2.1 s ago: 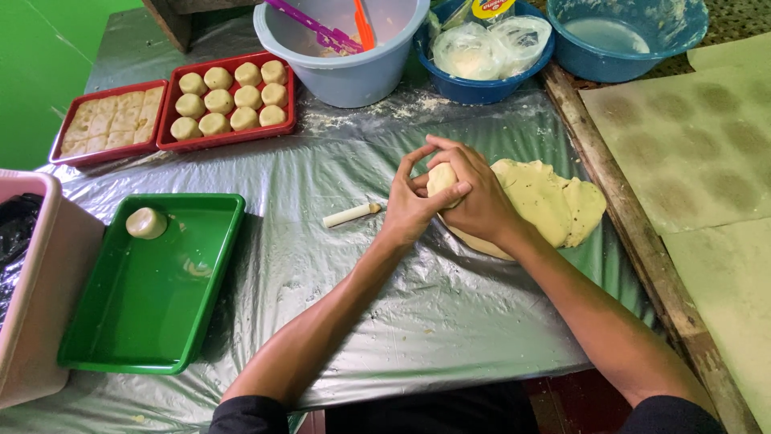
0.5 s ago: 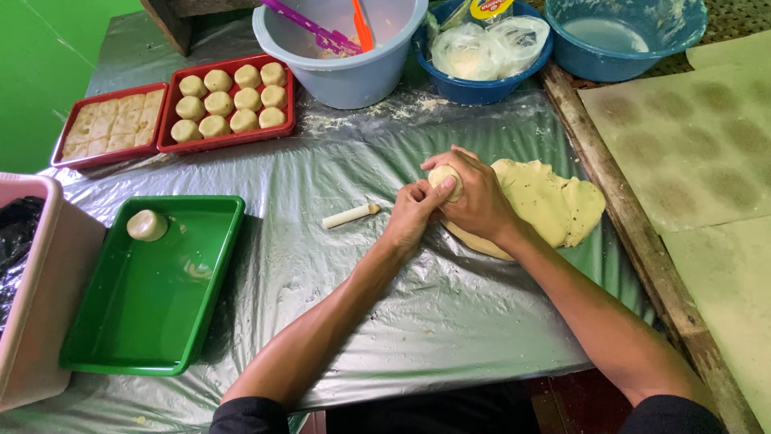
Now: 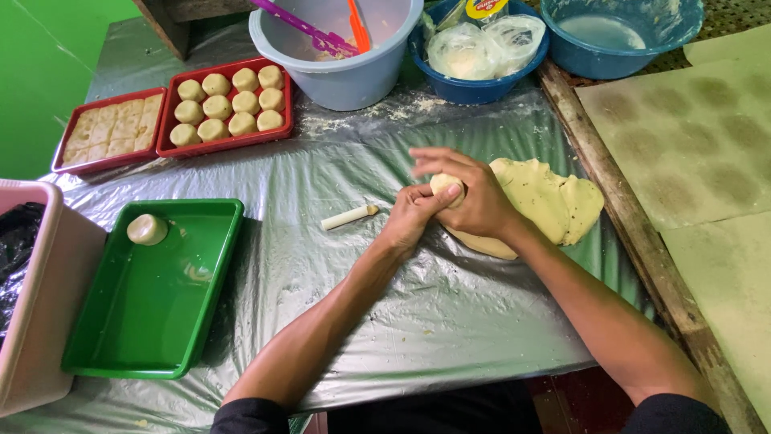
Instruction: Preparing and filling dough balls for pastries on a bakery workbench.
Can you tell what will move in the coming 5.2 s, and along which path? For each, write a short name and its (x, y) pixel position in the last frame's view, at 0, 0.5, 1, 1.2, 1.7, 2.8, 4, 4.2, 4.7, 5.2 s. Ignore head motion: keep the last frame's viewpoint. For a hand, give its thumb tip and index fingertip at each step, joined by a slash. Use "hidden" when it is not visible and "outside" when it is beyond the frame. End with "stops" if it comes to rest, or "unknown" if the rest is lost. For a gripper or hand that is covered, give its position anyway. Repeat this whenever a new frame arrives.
small pale yellow dough ball: (447, 189) (450, 190) (443, 182) (439, 182) (438, 189) (439, 188) (432, 187) (422, 175) (436, 181) (437, 166)
left hand: (458, 185)/(452, 202) (455, 179)/(460, 193) (441, 170)/(451, 179) (436, 171)/(447, 187) (455, 173)/(454, 193) (436, 170)/(444, 189) (415, 154)/(447, 171) (430, 165)/(436, 171) (457, 184)/(451, 183) (449, 178)/(438, 171)
right hand: (417, 203)/(413, 176) (425, 192)/(441, 192) (427, 199)/(419, 146) (426, 197)/(419, 161) (426, 202)/(412, 158) (425, 207)/(410, 170) (433, 181)/(422, 163) (431, 188)/(419, 157) (431, 178)/(419, 170) (434, 166)/(433, 151)

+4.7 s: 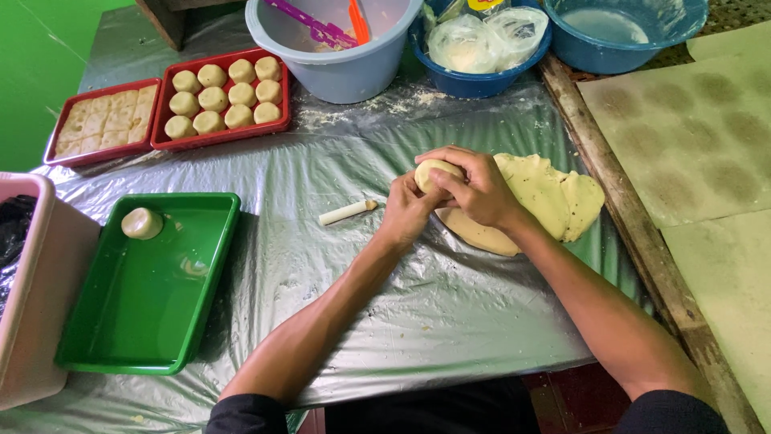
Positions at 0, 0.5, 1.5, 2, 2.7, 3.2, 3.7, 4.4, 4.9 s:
small pale yellow dough ball: (436, 176) (437, 161) (441, 168) (441, 168) (441, 170) (440, 169) (445, 166) (448, 171) (448, 163)
left hand: (457, 179)/(451, 179) (450, 174)/(438, 166) (451, 181)/(441, 176) (451, 182)/(442, 175) (448, 182)/(443, 177) (448, 183)/(441, 177) (446, 170)/(446, 171) (448, 174)/(450, 178) (453, 175)/(443, 169)
right hand: (431, 173)/(419, 166) (434, 161)/(434, 146) (437, 161)/(437, 151) (435, 165)/(434, 154) (436, 164)/(435, 153) (433, 165)/(432, 154) (439, 159)/(435, 142) (437, 163)/(432, 154) (442, 154)/(440, 141)

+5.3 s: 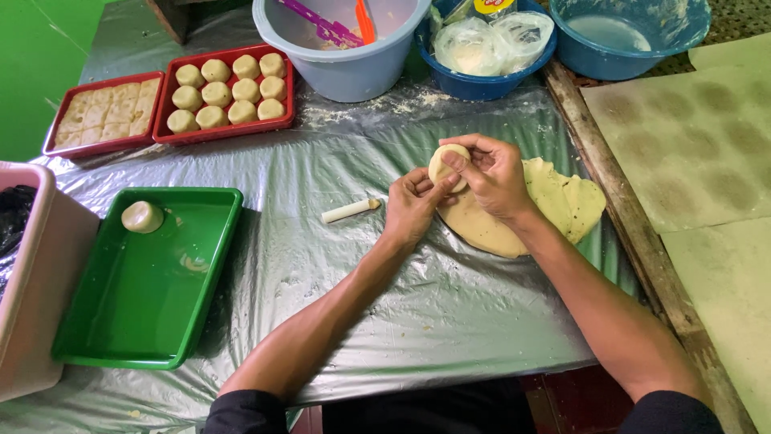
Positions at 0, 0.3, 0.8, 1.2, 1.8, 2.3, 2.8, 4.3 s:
small pale yellow dough ball: (449, 166) (447, 168) (381, 206) (377, 209) (391, 212) (386, 207) (389, 206) (401, 209)
left hand: (456, 178)/(448, 174) (459, 179)/(450, 173) (390, 213)/(387, 209) (385, 205)/(386, 207) (390, 207)/(395, 215) (381, 201)/(390, 208) (391, 204)/(387, 225) (388, 210)/(396, 199)
right hand: (442, 157)/(443, 145) (439, 158)/(442, 143) (401, 216)/(392, 190) (391, 222)/(395, 206) (400, 214)/(403, 214) (394, 227)/(405, 233) (398, 225)/(410, 234) (397, 231)/(410, 245)

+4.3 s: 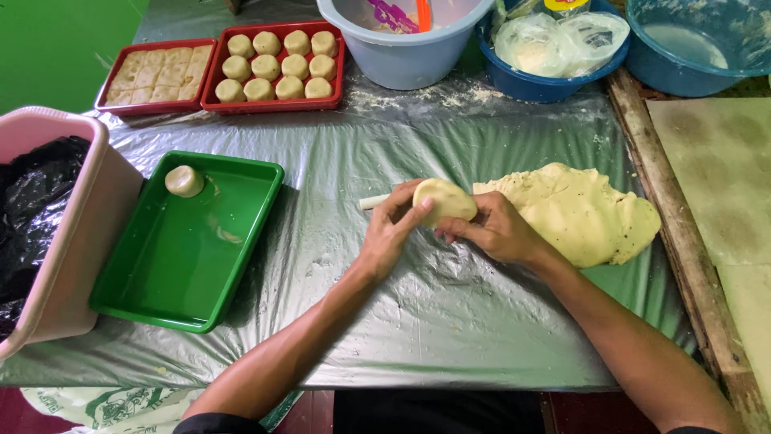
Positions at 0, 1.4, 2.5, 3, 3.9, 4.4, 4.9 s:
small pale yellow dough ball: (443, 203) (428, 202) (384, 209) (387, 211) (394, 215) (371, 189) hidden
left hand: (430, 202)/(438, 192) (405, 184)/(416, 167) (397, 183)/(380, 224) (368, 165)/(444, 187) (356, 161)/(418, 139) (387, 154)/(395, 195) (349, 154)/(424, 166)
right hand: (437, 225)/(448, 240) (431, 215)/(429, 203) (434, 215)/(431, 193) (388, 253)/(385, 199) (366, 238)/(366, 192) (376, 215)/(378, 148) (376, 206)/(379, 163)

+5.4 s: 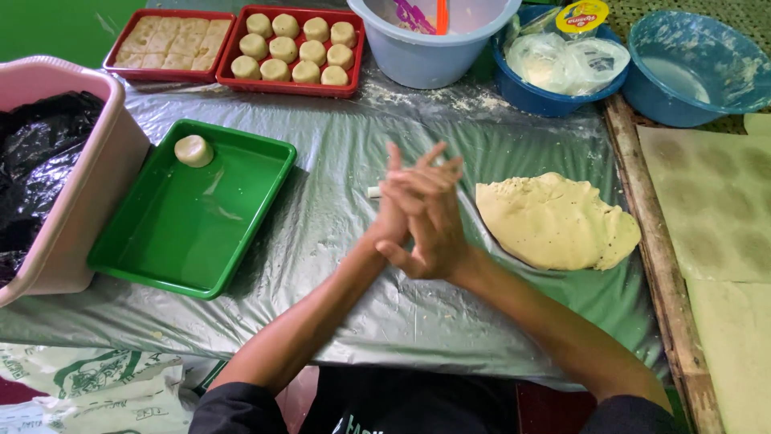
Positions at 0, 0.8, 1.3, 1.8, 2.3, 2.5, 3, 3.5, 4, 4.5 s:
small pale yellow dough ball: hidden (456, 209) (440, 199) (404, 198) (443, 206) (408, 201) (434, 208) (437, 204) (440, 201) (405, 200)
left hand: (383, 153)/(448, 141) (442, 221)/(451, 127) (453, 212)/(421, 116) (379, 152)/(345, 95) (456, 241)/(426, 125) (371, 154)/(351, 112) (433, 214)/(414, 118) (493, 309)/(479, 158) (439, 215)/(417, 124) (361, 145)/(344, 97)
right hand: (377, 245)/(381, 182) (489, 157)/(465, 97) (469, 180)/(444, 99) (427, 181)/(407, 151) (465, 153)/(423, 137) (427, 191)/(400, 155) (451, 173)/(416, 155) (500, 141)/(454, 98) (477, 166)/(433, 104) (423, 219)/(405, 145)

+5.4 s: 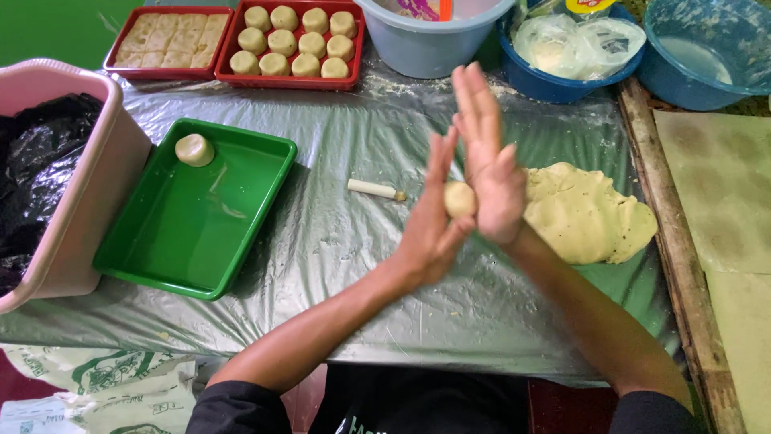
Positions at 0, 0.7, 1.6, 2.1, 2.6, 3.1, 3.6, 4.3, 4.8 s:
small pale yellow dough ball: (459, 200) (435, 192) (457, 196) (409, 193) (431, 161) (413, 155) (429, 174) stops
left hand: (468, 216)/(444, 134) (423, 156)/(424, 110) (457, 207)/(463, 169) (387, 153)/(400, 117) (439, 161)/(448, 164) (423, 144)/(426, 152) (434, 167)/(412, 149) (444, 183)/(408, 139) (436, 173)/(406, 134)
right hand: (505, 153)/(482, 71) (444, 171)/(422, 96) (496, 121)/(475, 69) (405, 205)/(394, 126) (456, 129)/(434, 117) (407, 182)/(410, 136) (402, 183)/(407, 169) (416, 189)/(410, 155) (411, 192)/(404, 151)

